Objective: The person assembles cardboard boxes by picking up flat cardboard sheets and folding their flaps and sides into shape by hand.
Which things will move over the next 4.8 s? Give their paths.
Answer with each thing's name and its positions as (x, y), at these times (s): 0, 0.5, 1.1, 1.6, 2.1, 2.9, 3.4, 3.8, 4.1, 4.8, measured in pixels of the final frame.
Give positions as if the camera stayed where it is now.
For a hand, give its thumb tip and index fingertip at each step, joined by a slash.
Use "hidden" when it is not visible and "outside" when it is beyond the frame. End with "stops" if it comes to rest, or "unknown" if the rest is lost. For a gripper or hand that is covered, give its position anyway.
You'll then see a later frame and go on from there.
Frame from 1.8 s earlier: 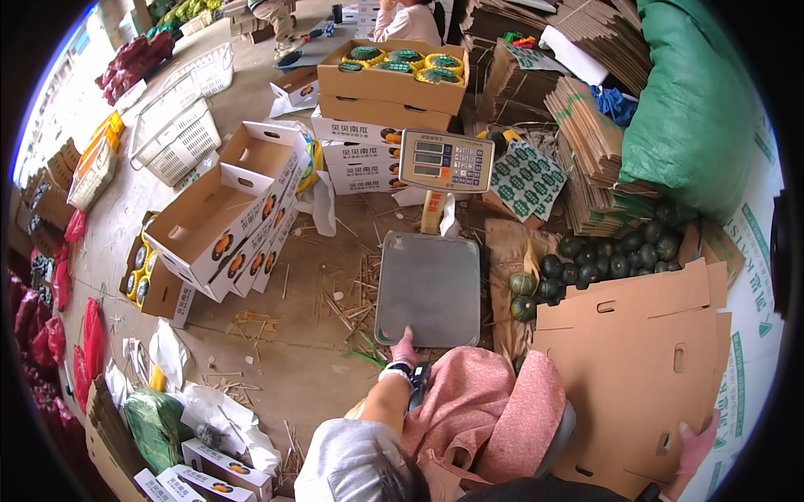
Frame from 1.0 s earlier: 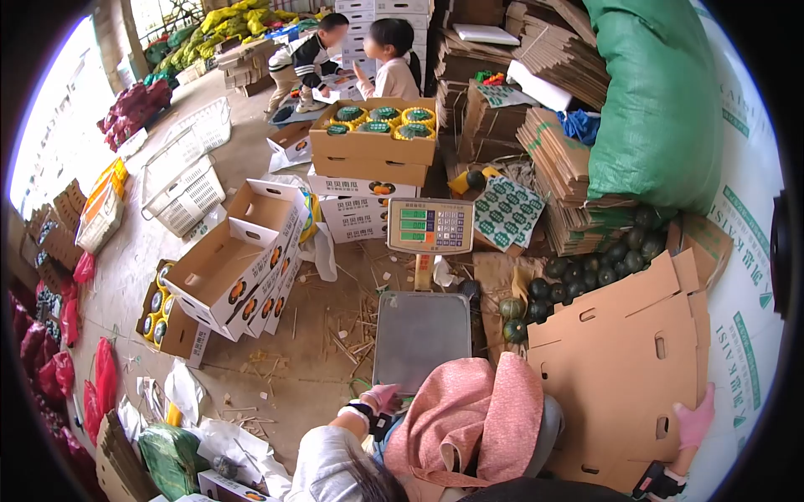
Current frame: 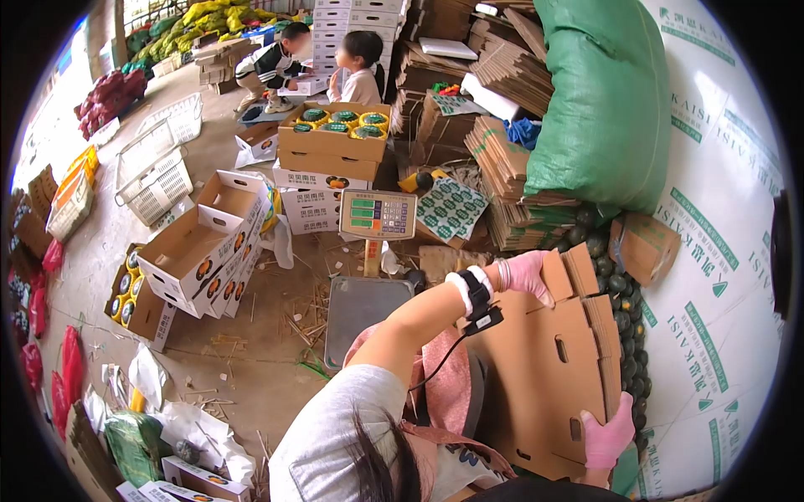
stack of flat cardboard sheets: (546, 364) (509, 252) (383, 273) (408, 272) (399, 279) (375, 267) stops
brown cardboard tray box: hidden hidden hidden hidden (398, 277) (384, 284) (385, 301) (393, 298) (391, 330) (399, 302)
left hand: (550, 309)/(569, 275) (455, 226)/(446, 153) (292, 334)/(287, 313) (280, 304)/(282, 287) (315, 269)/(294, 259) (306, 311)/(278, 298) (335, 351)/(332, 318) (267, 283)/(259, 282) (315, 439)/(317, 414) (351, 395)/(353, 368)
right hand: (587, 416)/(621, 392) (619, 329)/(649, 302) (429, 381)/(430, 380) (457, 339)/(477, 313) (483, 295)/(484, 280) (471, 315)/(489, 303) (451, 349)/(450, 306) (564, 281)/(554, 283) (492, 416)/(483, 404) (438, 401)/(428, 372)

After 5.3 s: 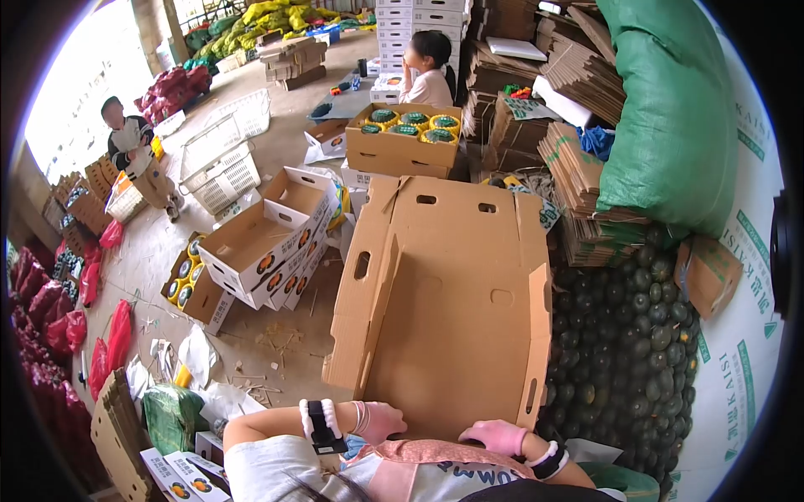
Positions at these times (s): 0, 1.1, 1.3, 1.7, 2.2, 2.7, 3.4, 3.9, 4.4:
brown cardboard tray box: (452, 345) (439, 349) (433, 348) (430, 364) (453, 385) (454, 408) (634, 456) outside outside
brown cardboard tray box: hidden hidden hidden hidden (449, 293) (449, 293) (449, 293) (453, 325) (435, 319)
left hand: (383, 442)/(398, 430) (397, 292)/(388, 273) (394, 302)/(395, 292) (403, 299)/(395, 276) (400, 333)/(419, 335) (433, 326)/(440, 313) (357, 336)/(347, 304) (362, 327)/(338, 304) (346, 307)/(329, 293)
right hand: (471, 454)/(461, 438) (541, 332)/(544, 309) (542, 336)/(535, 321) (549, 338)/(551, 332) (551, 355)/(554, 345) (518, 328)/(518, 323) outside (549, 351)/(563, 348) (555, 332)/(570, 323)

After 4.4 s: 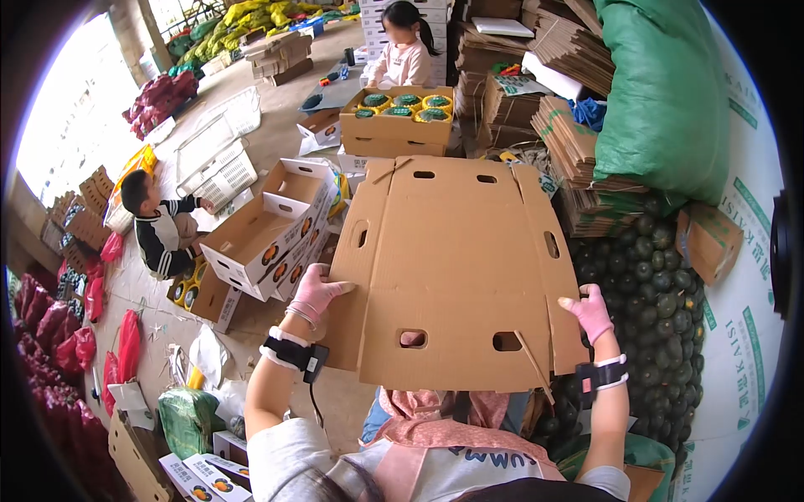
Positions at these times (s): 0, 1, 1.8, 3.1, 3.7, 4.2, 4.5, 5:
brown cardboard tray box: (452, 270) (517, 311) (492, 287) (478, 321) (483, 345) (486, 346) (489, 352) (491, 366)
left hand: (354, 288)/(336, 275) (365, 230)/(355, 233) (404, 369)/(398, 369) (412, 268)/(402, 245) (410, 277)/(416, 276) (405, 278)/(410, 275) (417, 303)/(420, 293) (431, 301)/(434, 289)
right hand: (562, 299)/(576, 289) (605, 298)/(612, 289) (550, 382)/(550, 385) (561, 292)/(572, 274) (556, 311)/(561, 305) (575, 314)/(569, 287) (571, 325)/(559, 314) (516, 307)/(518, 302)

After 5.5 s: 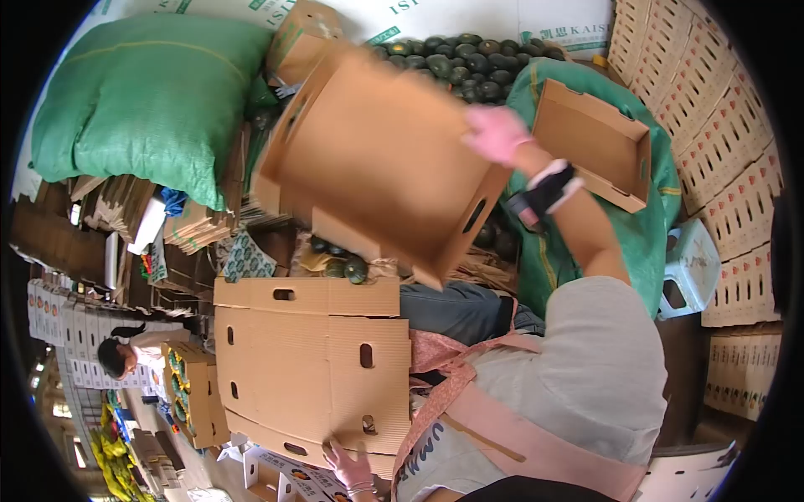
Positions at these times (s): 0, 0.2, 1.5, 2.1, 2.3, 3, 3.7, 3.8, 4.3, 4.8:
brown cardboard tray box: (383, 163) (546, 76) hidden hidden hidden (585, 141) stops
brown cardboard tray box: (312, 364) (312, 364) (324, 367) (347, 384) (333, 388) (317, 366) (359, 376) (361, 382) (367, 376) (376, 385)
left hand: (361, 442)/(329, 437) (366, 446)/(336, 464) (371, 423)/(350, 413) (422, 477)/(407, 469) (389, 483)/(391, 472) (414, 440)/(395, 426) (309, 439)/(312, 425) (308, 441)/(310, 429) (344, 460)/(328, 436) (325, 406)/(302, 394)
right hand: (471, 135)/(472, 128) (598, 127)/(605, 117) (376, 339)/(347, 355) (406, 331)/(413, 318) (406, 332)/(411, 334) (423, 354)/(413, 354) (330, 307)/(323, 313) (327, 312)/(323, 316) (343, 325)/(332, 309) (337, 329)/(325, 325)

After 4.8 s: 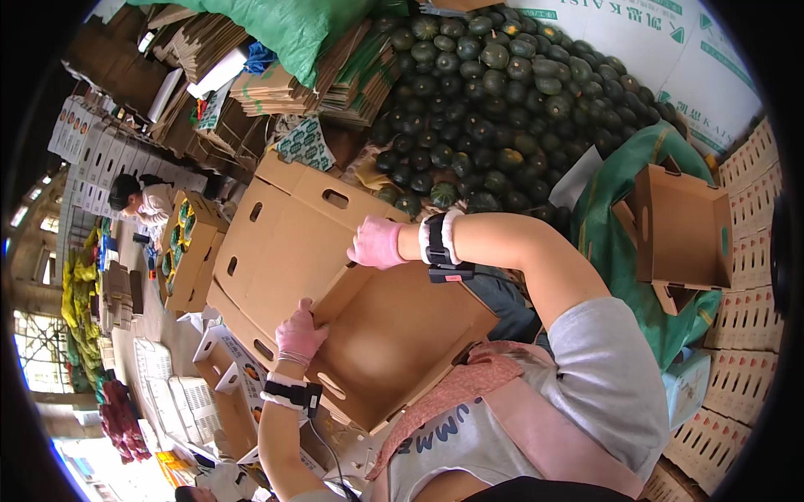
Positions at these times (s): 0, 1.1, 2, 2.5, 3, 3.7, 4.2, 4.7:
brown cardboard tray box: (396, 336) (710, 214) stops
brown cardboard tray box: (295, 257) (295, 257) (308, 285) (265, 348) (293, 328) (320, 321) (351, 326) (359, 341)
left hand: (323, 327)/(305, 304) (318, 380)/(300, 383) (341, 372)/(306, 356) (317, 414)/(305, 415) (346, 394)/(339, 397) (401, 391)/(387, 367) (324, 355)/(294, 343) (296, 346)/(299, 332)
right hand: (376, 258)/(367, 248) (469, 192)/(479, 172) (426, 303)/(392, 294) (433, 261)/(442, 247) (437, 277)/(437, 263) (451, 328)/(429, 319) (395, 256)/(392, 235) (389, 234)/(382, 236)

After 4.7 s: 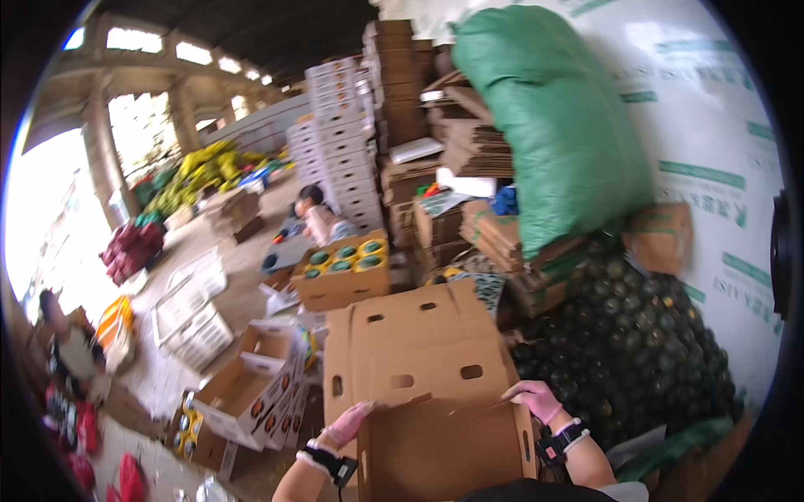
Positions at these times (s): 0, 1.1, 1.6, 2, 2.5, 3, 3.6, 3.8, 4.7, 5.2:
brown cardboard tray box: (442, 446) (443, 458) (457, 462) (680, 320) hidden hidden hidden hidden hidden hidden
brown cardboard tray box: hidden (411, 371) (411, 371) (411, 371) (411, 371) (415, 389) (428, 399) (427, 402) (435, 399) (451, 424)
left hand: (372, 410)/(381, 404) (403, 440)/(413, 414) (422, 414)/(418, 392) (357, 436)/(344, 414) (345, 436)/(318, 424) (330, 434)/(324, 434) (364, 446)/(354, 408) (326, 420)/(327, 402) (367, 458)/(363, 454) outside/(420, 501)
right hand: (511, 400)/(505, 398) (485, 428)/(480, 398) (496, 400)/(496, 387) (712, 395)/(719, 398) (692, 457)/(701, 456) (499, 405)/(527, 390) (520, 425)/(496, 407) (521, 373)/(520, 367) (510, 444)/(529, 425) (495, 496)/(494, 491)

